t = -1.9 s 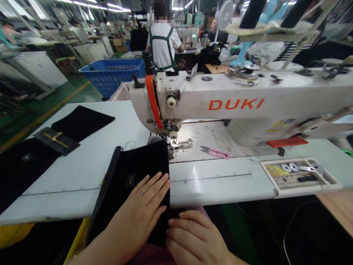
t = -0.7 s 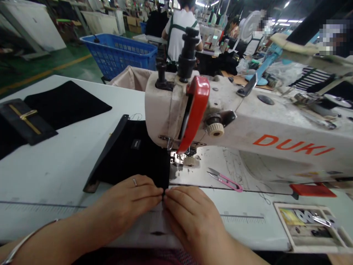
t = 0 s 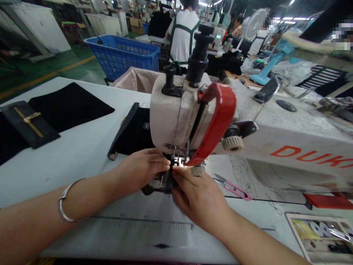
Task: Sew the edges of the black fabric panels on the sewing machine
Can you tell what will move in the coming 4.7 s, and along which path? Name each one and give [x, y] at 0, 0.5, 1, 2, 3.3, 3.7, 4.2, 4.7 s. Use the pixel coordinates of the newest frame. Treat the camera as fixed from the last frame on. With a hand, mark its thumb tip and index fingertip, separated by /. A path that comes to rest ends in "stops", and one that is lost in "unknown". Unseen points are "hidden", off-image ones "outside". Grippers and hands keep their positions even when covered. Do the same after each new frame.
black fabric panel with zipper trim: [135, 134] [135, 128] [120, 207] [121, 200] [128, 158] [127, 143] [125, 149] [125, 144]
right hand: [175, 188]/[171, 177] [176, 183]/[170, 176] [176, 187]/[167, 179] [178, 238]/[184, 263] [185, 183]/[171, 176] [188, 178]/[179, 174] [179, 178]/[177, 180] [181, 172]/[177, 178]

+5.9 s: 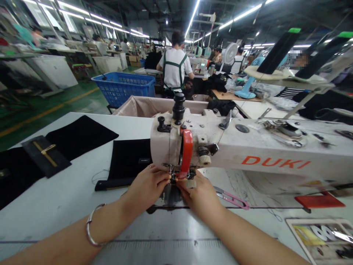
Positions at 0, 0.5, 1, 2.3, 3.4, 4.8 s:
black fabric panel with zipper trim: [131, 163] [132, 161] [127, 192] hidden hidden hidden
black fabric panel with zipper trim: [46, 155] [46, 155] [46, 155] [46, 155] [56, 227] outside
left hand: [168, 177]/[173, 180] [168, 179]/[172, 182] [146, 264]/[157, 224] outside [77, 202]/[69, 202] unknown
right hand: [180, 184]/[176, 185] [179, 184]/[175, 186] [185, 193]/[170, 189] [179, 232]/[177, 229] outside unknown

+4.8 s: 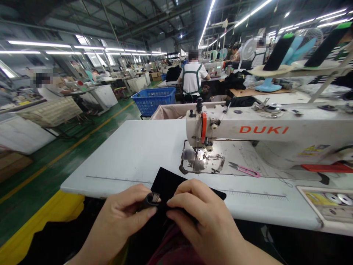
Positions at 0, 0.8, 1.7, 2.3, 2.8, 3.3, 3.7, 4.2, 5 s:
black fabric panel with zipper trim: [171, 193] [170, 197] [166, 164] [170, 169] [169, 168] [168, 167] [169, 163] [171, 160] [171, 161]
left hand: [156, 208]/[157, 208] [158, 203]/[161, 193] [196, 147]/[196, 146] [191, 161]/[198, 159] [192, 161]/[197, 158] [191, 160]/[196, 157] [183, 190]/[194, 169] [176, 161]/[172, 170] [178, 165]/[172, 174]
right hand: [171, 211]/[167, 207] [178, 208]/[178, 209] [196, 165]/[192, 162] [199, 170]/[194, 165] [199, 171]/[193, 165] [199, 170]/[192, 164] [221, 172]/[203, 164] [199, 189]/[196, 184] [192, 180]/[191, 184]

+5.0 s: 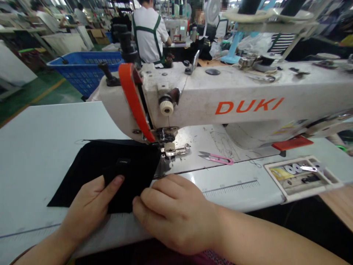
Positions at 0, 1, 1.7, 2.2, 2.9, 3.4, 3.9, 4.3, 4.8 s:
black fabric panel with zipper trim: [110, 175] [116, 176] [116, 176] [113, 169] [110, 147] [106, 137] [103, 135] [95, 148] [135, 213]
left hand: [126, 178]/[119, 193] [143, 208]/[163, 198] [141, 217]/[162, 212] [147, 206]/[163, 203] [151, 169]/[162, 169] [154, 150]/[161, 151] [151, 147]/[156, 147] [149, 148]/[159, 144] [139, 171]/[160, 162]
right hand: [143, 213]/[144, 214] [166, 221]/[168, 224] [171, 221]/[167, 221] [167, 212]/[158, 208] [166, 181]/[160, 175] [165, 166]/[162, 159] [167, 167]/[164, 162] [163, 170]/[162, 163] [166, 179]/[156, 168]

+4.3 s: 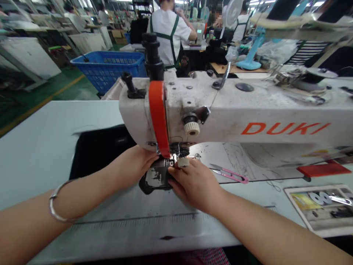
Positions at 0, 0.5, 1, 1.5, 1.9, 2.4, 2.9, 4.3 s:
black fabric panel with zipper trim: [105, 151] [138, 224] [127, 209] [126, 225] [127, 233] [129, 230] [129, 231] [129, 238]
left hand: [158, 155]/[168, 151] [145, 177]/[167, 170] outside/[176, 241] outside/[120, 250] outside outside outside outside
right hand: [170, 180]/[169, 172] [172, 190]/[163, 176] [170, 197]/[171, 180] [150, 259]/outside outside outside outside outside

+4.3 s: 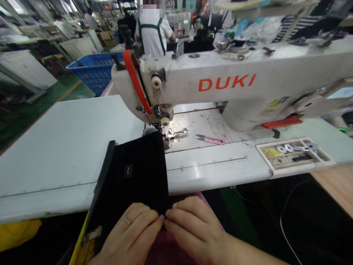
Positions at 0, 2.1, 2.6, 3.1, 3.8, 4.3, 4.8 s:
black fabric panel with zipper trim: [132, 179] [126, 125] [121, 117] [122, 119] [140, 175] [131, 171] [133, 168]
right hand: [175, 232]/[166, 224] [166, 151]/[160, 146] [166, 147]/[162, 146] [165, 147]/[160, 145] [167, 156]/[167, 158] [169, 161]/[169, 164] [171, 175]/[171, 176]

